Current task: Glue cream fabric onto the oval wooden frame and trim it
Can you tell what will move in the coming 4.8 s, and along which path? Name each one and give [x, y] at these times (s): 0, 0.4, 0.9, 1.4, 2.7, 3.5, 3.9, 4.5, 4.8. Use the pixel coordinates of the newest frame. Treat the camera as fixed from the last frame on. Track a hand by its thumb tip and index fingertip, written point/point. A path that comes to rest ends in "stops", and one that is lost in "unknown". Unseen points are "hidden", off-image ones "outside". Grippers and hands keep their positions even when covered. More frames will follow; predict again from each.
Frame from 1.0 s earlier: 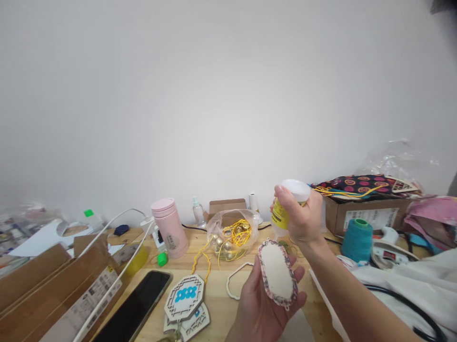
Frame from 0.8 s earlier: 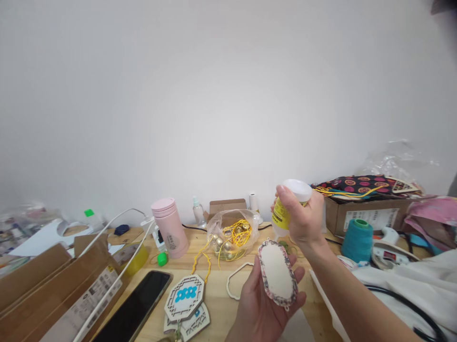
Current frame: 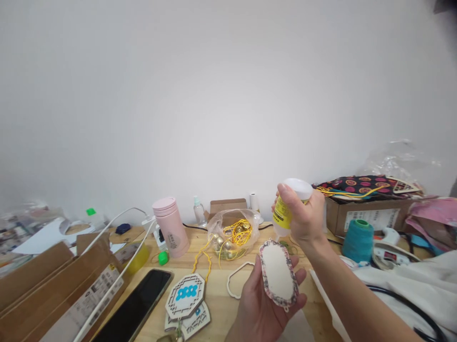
white glue bottle with yellow label: [290, 206] [291, 204] [289, 205] [288, 205] [284, 207] [282, 209] stops
right hand: [279, 186]/[280, 201] [282, 182]/[283, 196] [280, 184]/[280, 196] [277, 186]/[279, 197] [272, 190]/[275, 203] [269, 193]/[272, 204] [272, 194]/[273, 204] [266, 199]/[269, 209] [269, 197]/[271, 207]

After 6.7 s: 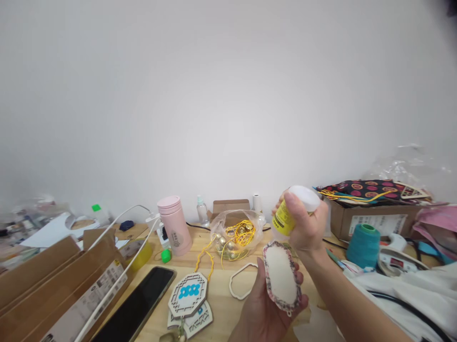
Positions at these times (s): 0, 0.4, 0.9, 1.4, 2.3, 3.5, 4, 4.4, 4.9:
oval wooden frame with cream fabric and floral edge: [281, 276] [281, 277] [282, 276] [279, 277] [274, 273] [283, 277] [310, 305] [308, 307] [303, 299]
white glue bottle with yellow label: [291, 212] [298, 209] [291, 213] [287, 217] [276, 227] [326, 238] [356, 252] [350, 258] [335, 250]
left hand: [261, 254]/[284, 255] [260, 255]/[286, 255] [262, 257]/[283, 258] [260, 256]/[281, 255] [254, 254]/[274, 250] [273, 257]/[292, 262] [297, 269]/[316, 285] [297, 274]/[320, 291] [294, 268]/[311, 279]
right hand: [286, 194]/[284, 205] [316, 178]/[305, 191] [285, 196]/[282, 206] [292, 194]/[283, 204] [274, 214]/[267, 218] [325, 223]/[323, 229] [373, 247]/[343, 234] [349, 247]/[338, 244] [342, 227]/[327, 230]

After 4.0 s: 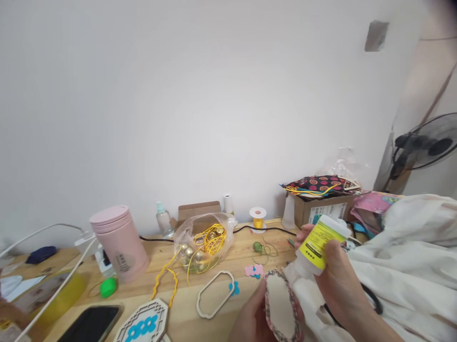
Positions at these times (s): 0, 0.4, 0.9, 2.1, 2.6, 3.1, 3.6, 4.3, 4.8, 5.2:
oval wooden frame with cream fabric and floral edge: [282, 308] [280, 311] [275, 304] [280, 309] [280, 310] [274, 306] [265, 296] [260, 287] stops
white glue bottle with yellow label: [319, 246] [314, 252] [301, 245] [305, 250] [307, 248] [299, 240] [296, 234] [301, 234] [300, 234] [297, 236]
left hand: [269, 272]/[286, 284] [269, 277]/[290, 290] [265, 272]/[282, 279] [265, 275]/[290, 286] [266, 278]/[292, 288] [259, 275]/[282, 282] [253, 270]/[271, 273] [248, 265]/[261, 263] stops
right hand: [333, 240]/[307, 229] [313, 241]/[303, 239] [306, 222]/[293, 226] [296, 233]/[294, 240] [299, 230]/[299, 236] [311, 216]/[299, 230] [284, 233]/[285, 224] [290, 231]/[293, 225] [287, 235]/[292, 226] [282, 238]/[287, 230]

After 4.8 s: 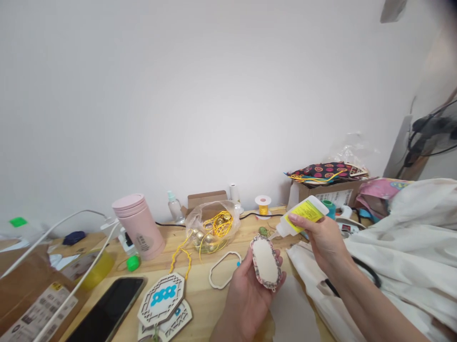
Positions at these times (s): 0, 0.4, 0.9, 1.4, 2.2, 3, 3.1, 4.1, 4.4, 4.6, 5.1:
oval wooden frame with cream fabric and floral edge: [265, 262] [265, 262] [264, 261] [264, 261] [261, 259] [262, 259] [261, 259] [255, 257] [259, 260] [269, 266] [269, 267]
white glue bottle with yellow label: [301, 217] [299, 218] [298, 218] [297, 220] [294, 222] [296, 222] [295, 223] [293, 228] [300, 220] [302, 221] [300, 224]
left hand: [253, 244]/[266, 243] [251, 242]/[264, 241] [253, 243]/[265, 239] [251, 243]/[263, 239] [249, 243]/[262, 237] [251, 245]/[263, 238] [251, 245]/[262, 238] [244, 243]/[255, 236] [248, 244]/[261, 238] [253, 247]/[269, 244] [254, 248]/[272, 248]
right hand: [289, 217]/[295, 210] [285, 219]/[289, 213] [281, 223]/[287, 218] [280, 223]/[287, 218] [277, 229]/[284, 222] [279, 228]/[287, 221] [278, 230]/[285, 223] [278, 245]/[282, 232] [283, 228]/[285, 219] [285, 226]/[287, 213] [281, 232]/[285, 222]

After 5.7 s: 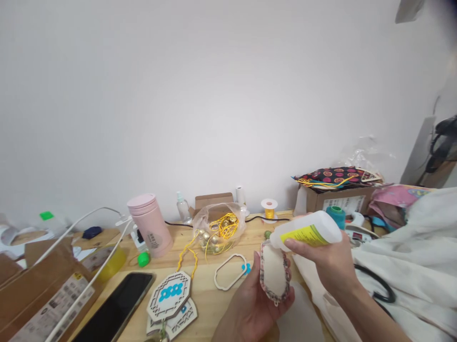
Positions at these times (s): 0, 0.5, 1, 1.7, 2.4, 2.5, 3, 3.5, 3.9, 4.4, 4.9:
oval wooden frame with cream fabric and floral edge: [274, 272] [274, 270] [273, 271] [272, 272] [272, 272] [271, 271] [272, 269] [267, 264] [261, 258] [253, 252] [251, 251]
white glue bottle with yellow label: [306, 232] [307, 232] [303, 237] [300, 249] [297, 251] [296, 250] [297, 251] [298, 255] [297, 255] [308, 251] [303, 251]
left hand: [256, 251]/[281, 255] [255, 250]/[281, 253] [255, 249]/[281, 254] [255, 250]/[280, 255] [256, 250]/[279, 254] [255, 249]/[278, 253] [255, 249]/[278, 253] [254, 247]/[274, 249] [248, 244]/[266, 242] [239, 242]/[251, 231] [236, 242]/[246, 229]
right hand: [285, 240]/[291, 228] [286, 239]/[293, 228] [283, 250]/[290, 231] [283, 264]/[288, 235] [284, 269]/[285, 235] [284, 266]/[285, 234] [284, 271]/[285, 238] [285, 281]/[283, 245] [286, 278]/[285, 242] [287, 272]/[289, 238] [284, 270]/[287, 238]

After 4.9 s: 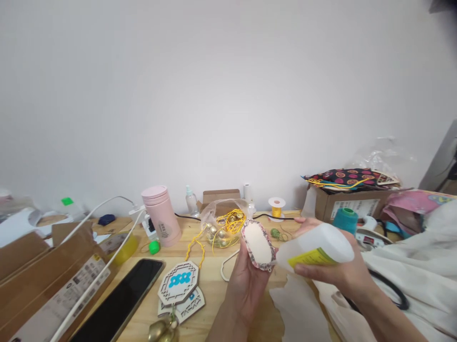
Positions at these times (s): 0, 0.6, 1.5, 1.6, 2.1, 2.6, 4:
oval wooden frame with cream fabric and floral edge: [258, 246] [258, 246] [264, 250] [264, 250] [269, 254] [281, 263] [246, 243]
white glue bottle with yellow label: [314, 249] [315, 245] [324, 242] [324, 243] [330, 236] [334, 233] [292, 232]
left hand: [244, 236]/[255, 224] [244, 237]/[252, 223] [251, 240]/[263, 231] [250, 239]/[262, 231] [254, 241]/[268, 234] [266, 246]/[283, 244] [235, 235]/[242, 226]
right hand: [295, 266]/[298, 236] [297, 262]/[300, 232] [304, 257]/[307, 234] [304, 257]/[307, 233] [306, 247]/[312, 227] [309, 238]/[316, 220] [285, 233]/[285, 239]

